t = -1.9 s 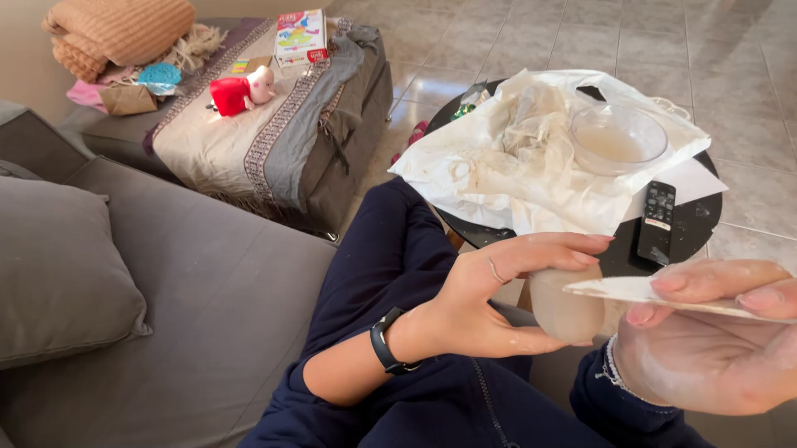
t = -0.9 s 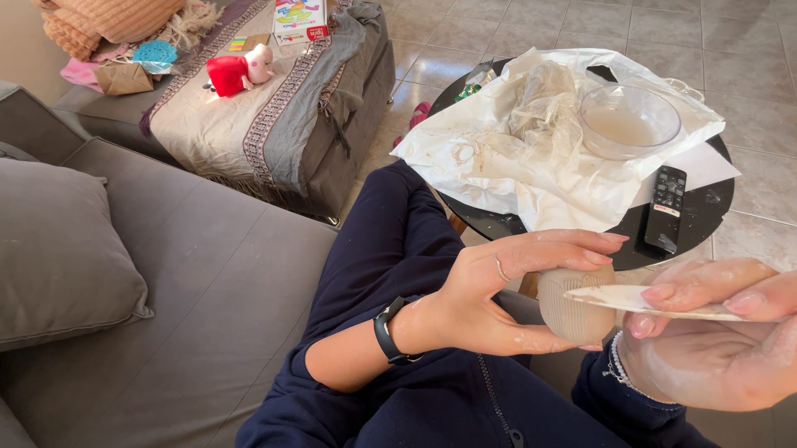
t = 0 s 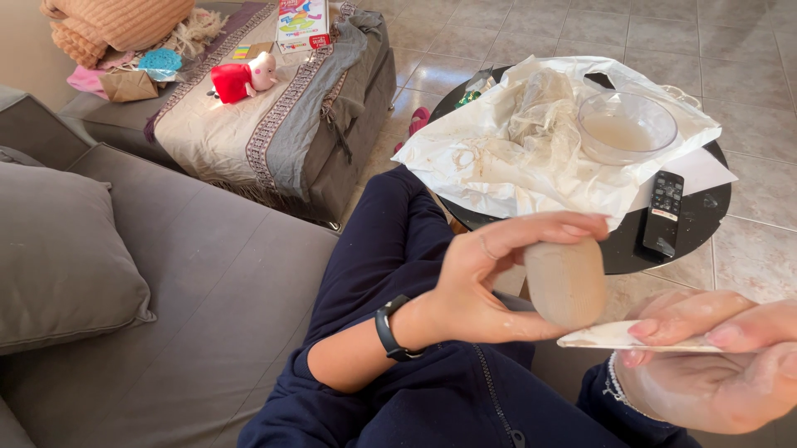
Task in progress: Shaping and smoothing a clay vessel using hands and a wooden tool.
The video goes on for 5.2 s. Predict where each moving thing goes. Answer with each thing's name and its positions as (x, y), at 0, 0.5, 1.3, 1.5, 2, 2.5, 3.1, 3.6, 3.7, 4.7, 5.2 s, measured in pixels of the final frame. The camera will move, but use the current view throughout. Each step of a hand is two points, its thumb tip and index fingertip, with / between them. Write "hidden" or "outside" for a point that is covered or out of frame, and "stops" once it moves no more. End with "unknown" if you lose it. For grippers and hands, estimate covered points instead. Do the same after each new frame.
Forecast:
small ribbed clay vessel: (565, 283) (566, 283) (572, 312) (573, 313) (567, 304) (562, 295) (565, 307) (564, 303) (563, 302) (559, 270) (531, 213)
flat wooden sculpting tool: (687, 341) (727, 330) (701, 310) (700, 318) (701, 343) (724, 366) (703, 312) (704, 354) (704, 356) (749, 264) (770, 219)
left hand: (567, 330)/(565, 250) (574, 346)/(560, 240) (575, 355)/(583, 263) (577, 355)/(583, 263) (579, 352)/(580, 255) (574, 346)/(567, 245) (566, 364)/(561, 268) (563, 363)/(560, 263) (562, 365)/(559, 264) (570, 342)/(556, 225) (550, 252)/(523, 156)
right hand: outside/(730, 339) (745, 316)/(742, 317) outside/(761, 293) outside/(750, 289) outside/(761, 342) (759, 376)/(715, 387) outside/(767, 305) outside/(757, 350) outside/(755, 356) outside/(795, 290) outside/(790, 224)

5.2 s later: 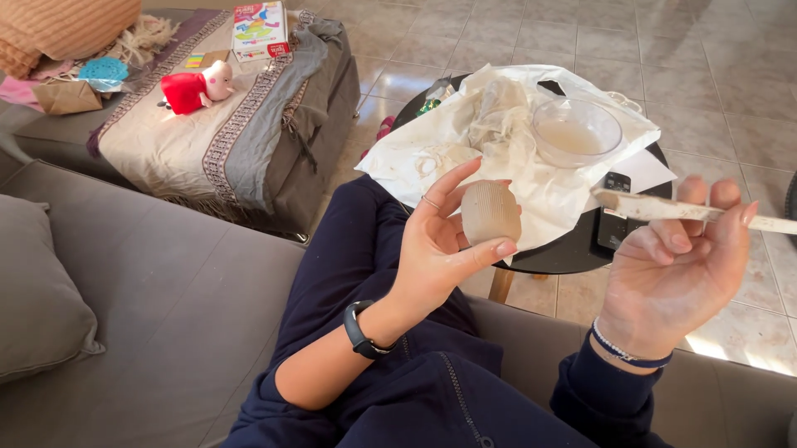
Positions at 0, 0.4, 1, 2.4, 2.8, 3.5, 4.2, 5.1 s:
small ribbed clay vessel: (491, 215) (519, 243) (527, 249) (491, 211) (491, 210) (485, 188) (493, 207) (488, 202)
flat wooden sculpting tool: (701, 214) (670, 248) (678, 275) (628, 223) (631, 222) (597, 188) (549, 176) (549, 176)
left hand: (509, 252)/(480, 160) (541, 291)/(514, 180) (521, 264)/(595, 269) (495, 223)/(561, 198) (497, 223)/(558, 200) (478, 200)/(541, 156) (487, 218)/(544, 201) (485, 214)/(538, 175)
right hand: (747, 217)/(717, 218) (721, 257)/(699, 250) (733, 290)/(742, 268) (676, 223)/(648, 217) (678, 221)/(650, 213) (597, 174)/(591, 170) (548, 209)/(541, 190) (604, 187)/(614, 168)

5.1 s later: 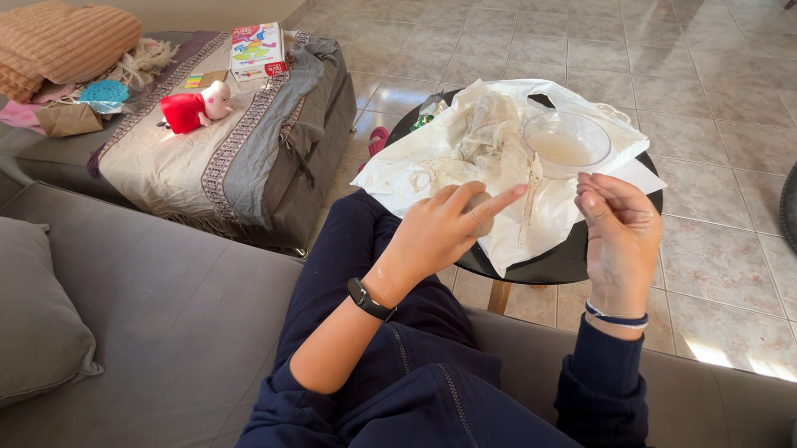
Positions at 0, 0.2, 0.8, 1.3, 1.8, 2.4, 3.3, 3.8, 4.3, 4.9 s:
small ribbed clay vessel: (476, 213) (481, 206) (484, 207) (492, 233) (496, 231) (497, 233) (496, 235) (495, 233) (498, 234) (495, 248)
left hand: (475, 224)/(523, 185) (479, 235)/(493, 160) (504, 237)/(487, 167) (515, 274)/(497, 193) (518, 270)/(502, 189) (517, 275)/(507, 193) (518, 277)/(503, 194) (516, 275)/(502, 191) (519, 274)/(506, 191) (522, 288)/(505, 206)
right hand: (589, 195)/(597, 176) (607, 189)/(616, 165) (606, 193)/(608, 187) (596, 203)/(610, 187) (609, 200)/(623, 172) (623, 196)/(626, 188) (606, 205)/(620, 178) (634, 203)/(618, 183) (653, 206)/(634, 207) (624, 296)/(611, 289)

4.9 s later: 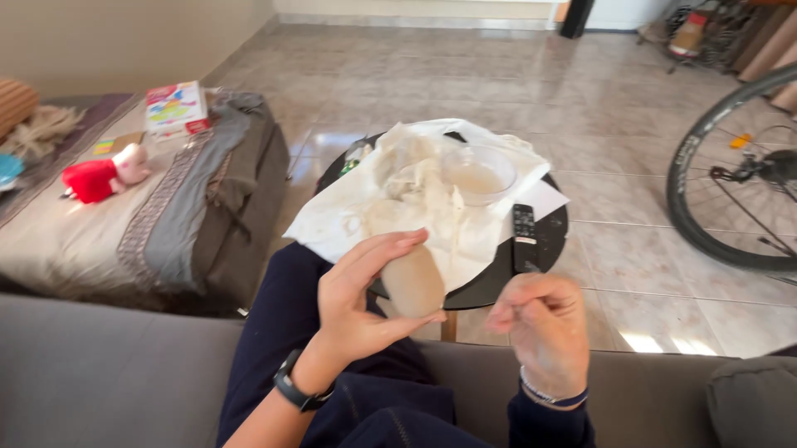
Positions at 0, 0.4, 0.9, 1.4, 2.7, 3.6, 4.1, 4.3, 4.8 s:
small ribbed clay vessel: (412, 280) (414, 282) (418, 282) (427, 287) (487, 352) (486, 374) (484, 396) stops
left hand: (443, 314)/(414, 240) (441, 317)/(415, 241) (445, 317)/(418, 243) (448, 320)/(426, 246) (460, 342)/(493, 363) (462, 352)/(488, 370) (457, 366)/(482, 379) (462, 368)/(486, 382) (471, 387)/(481, 401)
right hand: (534, 306)/(523, 301) (504, 308)/(514, 296) (523, 288)/(531, 276) (549, 293)/(537, 285) (564, 365)/(522, 329) (697, 423)/(563, 360) (697, 418)/(527, 365) (701, 415)/(533, 369) (687, 418)/(565, 359)

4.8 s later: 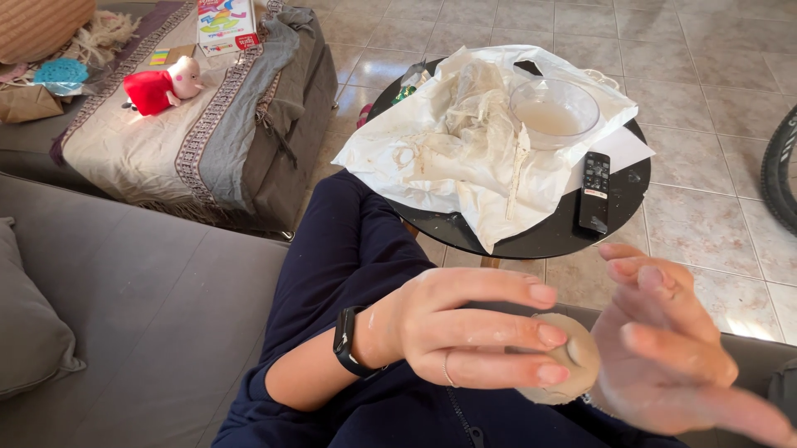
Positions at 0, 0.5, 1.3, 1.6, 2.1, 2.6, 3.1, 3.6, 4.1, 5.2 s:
small ribbed clay vessel: (558, 360) (558, 331) (554, 326) (559, 308) (554, 312) (558, 318) (559, 320) (555, 329) (559, 336) (554, 358)
left hand: (540, 348)/(557, 365) (546, 325)/(561, 340) (545, 322)/(567, 340) (533, 308)/(574, 310) (529, 300)/(573, 330) (530, 312)/(554, 291) (528, 315)/(552, 291) (535, 315)/(575, 340) (529, 313)/(569, 339) (510, 381)/(547, 320)
right hand: (787, 419)/(649, 335) (727, 445)/(604, 305) outside/(666, 295) (722, 423)/(600, 284) (703, 403)/(587, 274) (730, 398)/(600, 303) (708, 382)/(594, 287) (749, 384)/(619, 309) (716, 346)/(573, 303) (740, 423)/(599, 322)

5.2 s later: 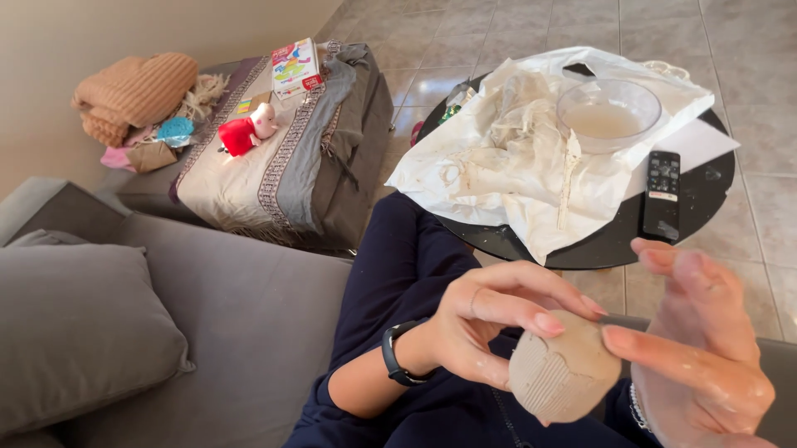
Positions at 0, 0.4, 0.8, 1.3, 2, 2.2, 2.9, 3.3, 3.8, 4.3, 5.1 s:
small ribbed clay vessel: (563, 367) (592, 367) (601, 360) (587, 352) (570, 357) (566, 366) (543, 357) (563, 321) (584, 318) (580, 325) (578, 344)
left hand: (523, 390)/(550, 328) (557, 384)/(591, 329) (548, 373)/(593, 316) (557, 370)/(590, 282) (537, 376)/(575, 317) (529, 396)/(583, 320) (506, 399)/(541, 307) (537, 346)/(554, 288) (537, 331)/(585, 293) (543, 343)/(582, 288) (555, 380)/(577, 294)
right hand: (792, 447)/(630, 332) outside/(628, 348) outside/(649, 326) (795, 443)/(626, 308) (764, 374)/(601, 302) outside/(610, 312) (757, 420)/(609, 326) (733, 373)/(604, 272) (749, 367)/(619, 272) (672, 380)/(624, 275) (721, 369)/(619, 286)

